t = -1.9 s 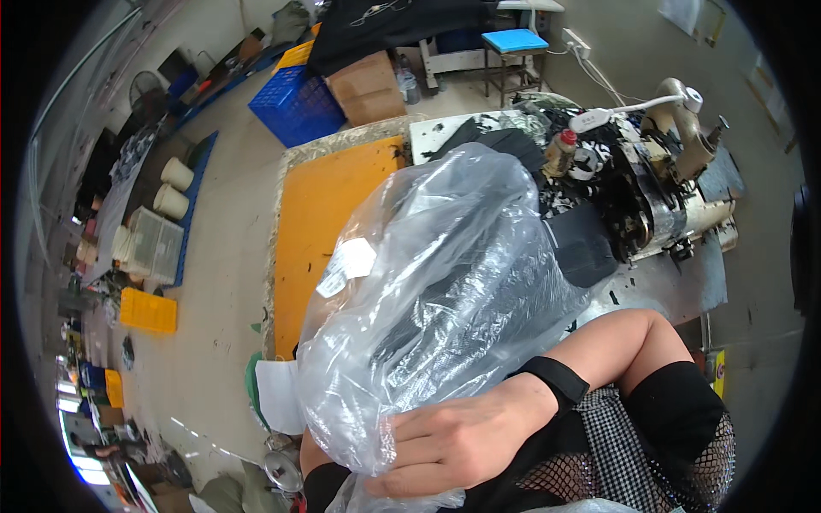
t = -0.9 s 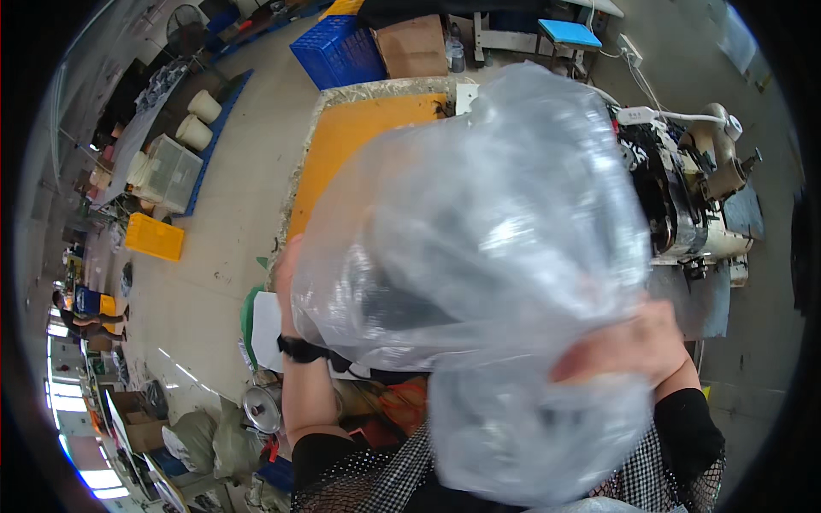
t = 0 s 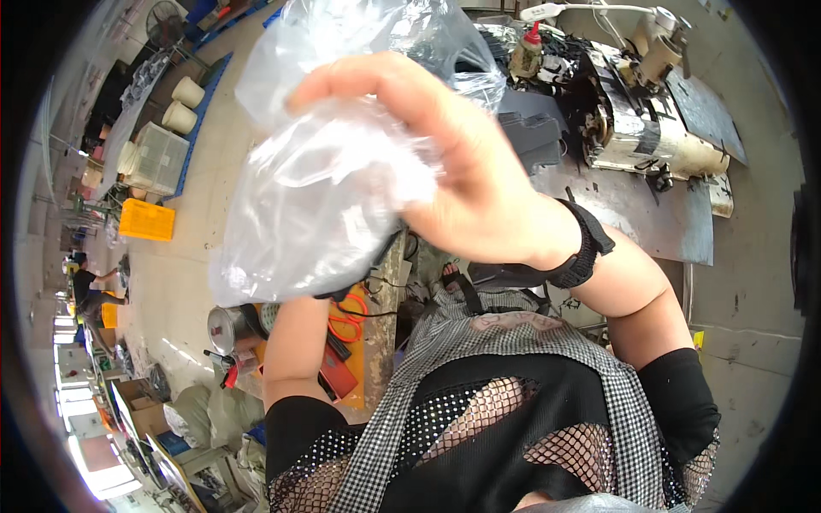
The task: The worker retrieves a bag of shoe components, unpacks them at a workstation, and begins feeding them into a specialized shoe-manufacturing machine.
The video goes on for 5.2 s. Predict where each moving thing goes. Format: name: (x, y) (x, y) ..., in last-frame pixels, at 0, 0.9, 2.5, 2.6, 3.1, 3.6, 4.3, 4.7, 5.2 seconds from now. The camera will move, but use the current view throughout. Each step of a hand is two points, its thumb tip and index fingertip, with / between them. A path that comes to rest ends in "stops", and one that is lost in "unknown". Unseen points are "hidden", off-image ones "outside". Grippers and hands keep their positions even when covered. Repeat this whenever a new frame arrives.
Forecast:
clear plastic bag: (346, 135) (121, 185) (740, 266) (759, 316) (658, 468) outside (600, 499) (588, 511) (594, 479)
left hand: (336, 178)/(349, 159) (117, 264)/(115, 239) (623, 382)/(646, 334) (652, 406)/(671, 376) (629, 426)/(651, 448) (631, 446)/(637, 460) (643, 438)/(645, 450) (635, 443)/(632, 455) (659, 407)/(653, 417)
right hand: (381, 164)/(342, 57) (451, 182)/(421, 163) (673, 382)/(693, 358) (639, 410)/(678, 388) outside outside (552, 493)/(551, 493) (571, 487)/(568, 490) (557, 444)/(562, 452)

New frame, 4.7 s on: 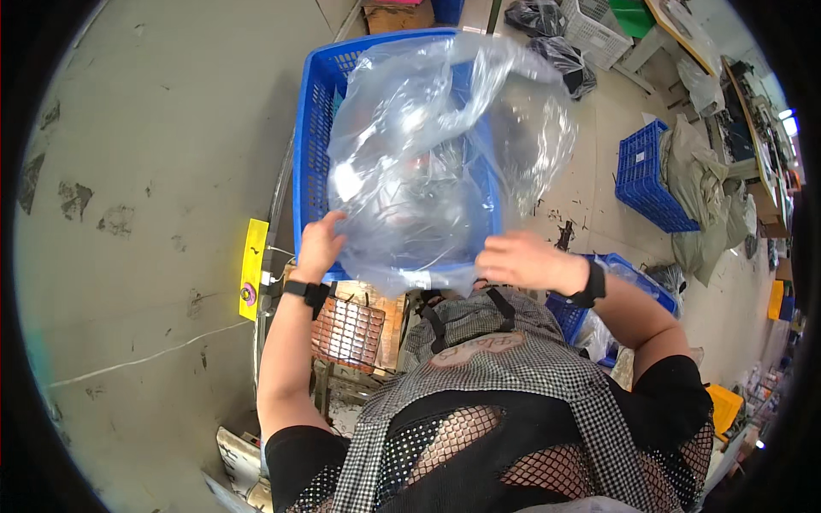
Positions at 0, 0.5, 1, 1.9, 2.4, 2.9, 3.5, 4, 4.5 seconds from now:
clear plastic bag: (430, 160) (412, 209) (412, 213) (455, 270) stops
left hand: (341, 238)/(343, 217) (307, 281)/(313, 263) (319, 279)/(314, 283) (278, 207)/(269, 186) (559, 96)/(568, 87) (646, 103)/(647, 102) (719, 180)/(720, 184) (727, 205)/(726, 208) (729, 242)/(726, 243)
right hand: (486, 278)/(488, 266) (481, 312)/(473, 293) (489, 306)/(479, 290) (551, 273)/(549, 271) (627, 255)/(627, 256) (656, 242)/(654, 246) (619, 286)/(614, 287) (705, 312)/(701, 312) (693, 301)/(688, 300)

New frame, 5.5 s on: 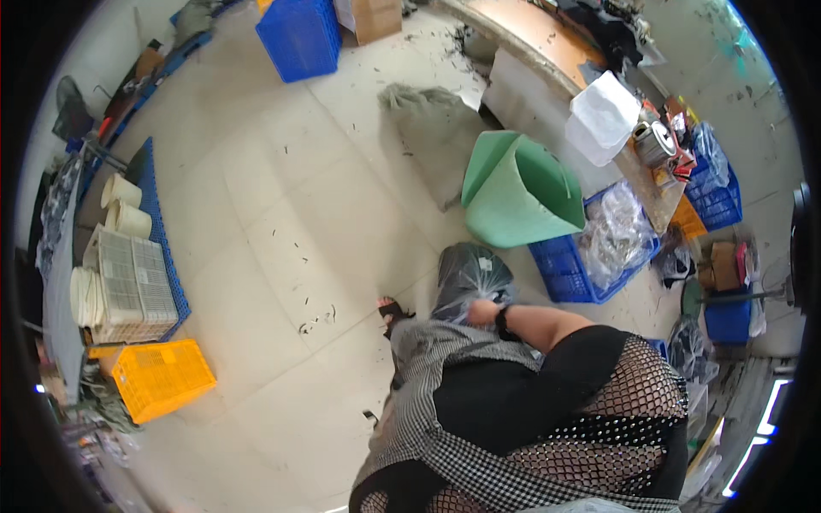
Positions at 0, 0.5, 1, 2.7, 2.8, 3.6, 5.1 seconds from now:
left hand: (357, 479)/(357, 475) (214, 234)/(216, 229) outside outside outside outside (267, 65)/(271, 74)
right hand: (470, 321)/(475, 322) (413, 236)/(413, 237) (401, 247)/(400, 254) (389, 127)/(389, 134) (388, 128)/(388, 135) (383, 115)/(387, 126) (281, 238)/(283, 242)

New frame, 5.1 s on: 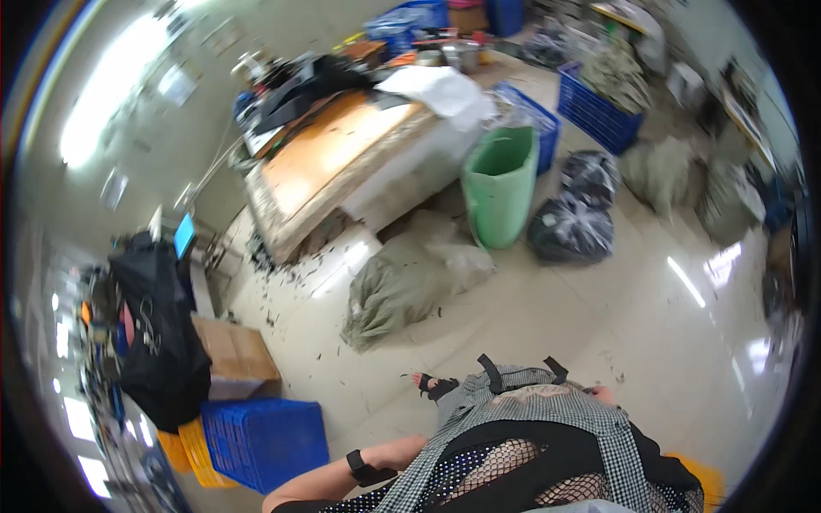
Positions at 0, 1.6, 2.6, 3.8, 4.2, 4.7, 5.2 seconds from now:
left hand: (433, 464)/(442, 456) (665, 120)/(664, 127) (589, 56)/(587, 71) (459, 18)/(456, 22) (403, 16)/(398, 19) (372, 29)/(369, 34) (325, 57)/(309, 57)
right hand: (586, 395)/(586, 394) (689, 194)/(689, 199) (601, 82)/(599, 83) (445, 25)/(441, 27) (394, 29)/(388, 32) (321, 46)/(311, 50) (306, 74)/(292, 77)

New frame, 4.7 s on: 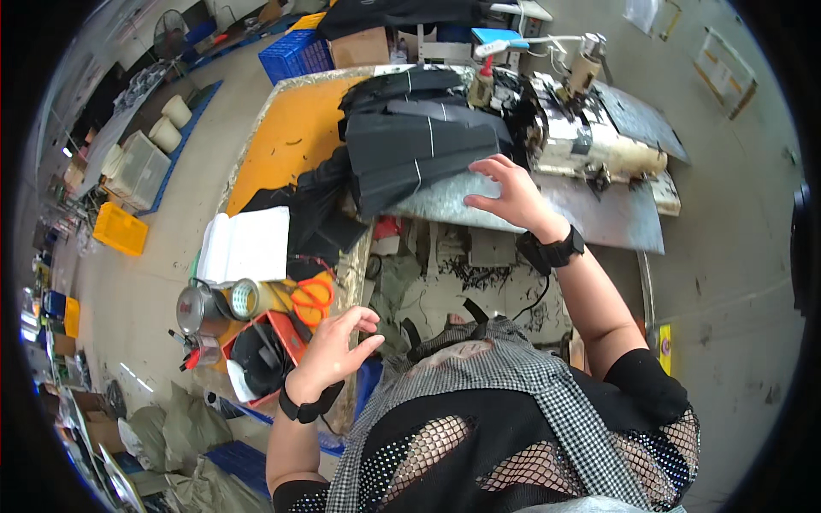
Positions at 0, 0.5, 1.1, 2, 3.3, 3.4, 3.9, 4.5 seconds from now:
stack of black leather strips: (423, 141) (418, 138) (416, 151) (559, 186) (560, 213) (553, 210) (542, 209) (554, 210)
white rubber band: (431, 137) (431, 133) (446, 142) (577, 172) (607, 224) (606, 228) (605, 222) (610, 196)
left hand: (380, 342)/(374, 322) (387, 179)/(377, 135) (388, 161)/(398, 132) (559, 200)/(546, 172) (528, 212)/(536, 188) (518, 209)/(525, 182) (517, 211)/(507, 177) (532, 221)/(546, 179)
right hand: (470, 204)/(473, 174) (443, 159)/(436, 123) (454, 163)/(440, 130) (583, 179)/(588, 182) (588, 237)/(592, 213) (587, 237)/(593, 211) (583, 232)/(589, 212) (590, 225)/(590, 191)

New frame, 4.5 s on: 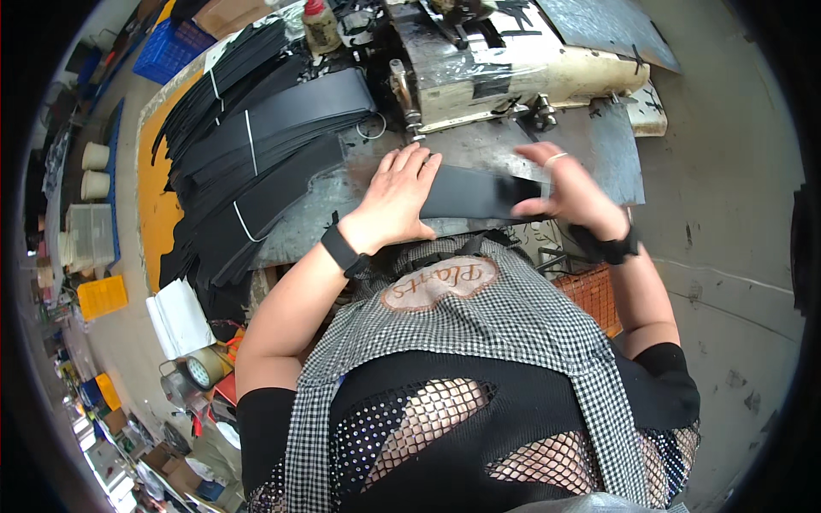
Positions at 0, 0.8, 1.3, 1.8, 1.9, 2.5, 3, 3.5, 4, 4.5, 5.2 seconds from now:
stack of black leather strips: (462, 194) (464, 193) (451, 132) (429, 153) (424, 160) (413, 178) (484, 206) (503, 171) (498, 143) (539, 147) (557, 136)
white rubber band: (555, 158) (473, 182) (535, 175) (493, 189) (496, 190) hidden hidden hidden hidden hidden hidden
left hand: (431, 218)/(438, 154) (403, 213)/(417, 159) (384, 174)/(359, 89) (449, 144)/(394, 26) (446, 145)/(399, 25) (384, 176)/(414, 70) (427, 191)/(502, 128) (449, 179)/(482, 91) (416, 85)/(417, 111) (481, 112)/(509, 94) (516, 170)/(525, 85)
right hand: (521, 214)/(521, 152) (470, 216)/(454, 159) (487, 223)/(470, 126) (445, 237)/(435, 135) (444, 241)/(432, 128) (471, 120)/(437, 227) (489, 167)/(452, 170) (515, 156)/(490, 158) (525, 122)/(496, 125) (565, 142)/(533, 114) (585, 140)/(561, 118)

